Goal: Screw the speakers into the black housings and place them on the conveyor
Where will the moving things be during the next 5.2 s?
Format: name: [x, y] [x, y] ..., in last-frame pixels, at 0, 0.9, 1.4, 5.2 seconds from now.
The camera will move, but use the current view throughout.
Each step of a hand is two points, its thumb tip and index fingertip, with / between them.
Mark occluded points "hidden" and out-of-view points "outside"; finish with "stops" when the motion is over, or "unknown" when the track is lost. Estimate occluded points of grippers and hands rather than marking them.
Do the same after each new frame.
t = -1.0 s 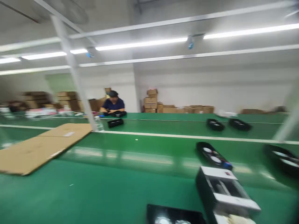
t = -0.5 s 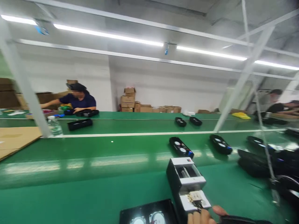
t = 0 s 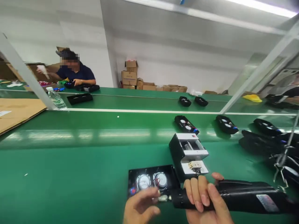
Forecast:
black electric screwdriver: [229, 197] [183, 177] [173, 184] [253, 182]
black speaker housing: [153, 182] [148, 183] [147, 181] [165, 124]
left hand: [157, 211]/[153, 195] [142, 204]/[137, 183] [142, 201]/[137, 184] unknown
right hand: [213, 189]/[215, 178] [157, 174]/[161, 169] [144, 184]/[149, 180] [236, 173]/[237, 168]

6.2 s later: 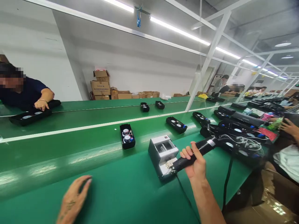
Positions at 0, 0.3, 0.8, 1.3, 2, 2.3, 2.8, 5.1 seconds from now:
black electric screwdriver: [194, 155] [186, 158] [181, 161] [176, 160] [173, 162] [177, 161] [176, 160] hidden
left hand: [89, 179]/[90, 179] [155, 189]/[155, 179] [151, 183]/[154, 193] [154, 183]/[156, 186] [154, 182]/[154, 192] [150, 184]/[154, 191] [151, 185]/[150, 197] outside
right hand: [192, 143]/[191, 144] [183, 148]/[183, 149] [178, 149]/[178, 150] [172, 150]/[173, 150] [167, 153]/[168, 152] [172, 150]/[172, 149] [171, 148]/[172, 150] unknown

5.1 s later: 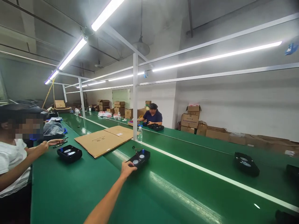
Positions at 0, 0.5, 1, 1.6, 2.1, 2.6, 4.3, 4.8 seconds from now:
black speaker housing: [139, 160] [155, 198] hidden hidden hidden hidden hidden hidden

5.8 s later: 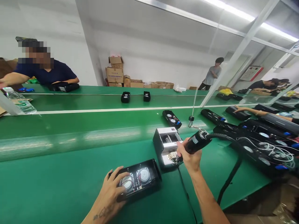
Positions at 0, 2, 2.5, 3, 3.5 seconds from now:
black electric screwdriver: [194, 145] [208, 159] [191, 147] [170, 170] [160, 174]
black speaker housing: [136, 180] [127, 182] [121, 184] [124, 184] [124, 184]
left hand: [122, 196]/[126, 196] [115, 200]/[117, 187] [129, 192]/[130, 189] [131, 194]/[132, 195] [132, 193]/[133, 194]
right hand: [176, 142]/[183, 145] [191, 156]/[197, 153] [177, 145]/[182, 144] [146, 172]/[150, 165] [136, 175]/[141, 171]

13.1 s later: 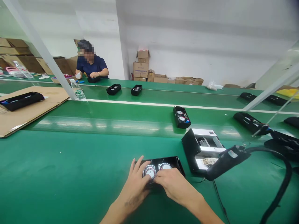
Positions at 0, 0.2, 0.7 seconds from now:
black speaker housing: [160, 172] [160, 173] [158, 164]
left hand: [144, 187]/[151, 179] [145, 186]/[151, 181] [151, 175]/[147, 167]
right hand: [163, 179]/[158, 187] [164, 180]/[156, 188] [156, 174]/[155, 168]

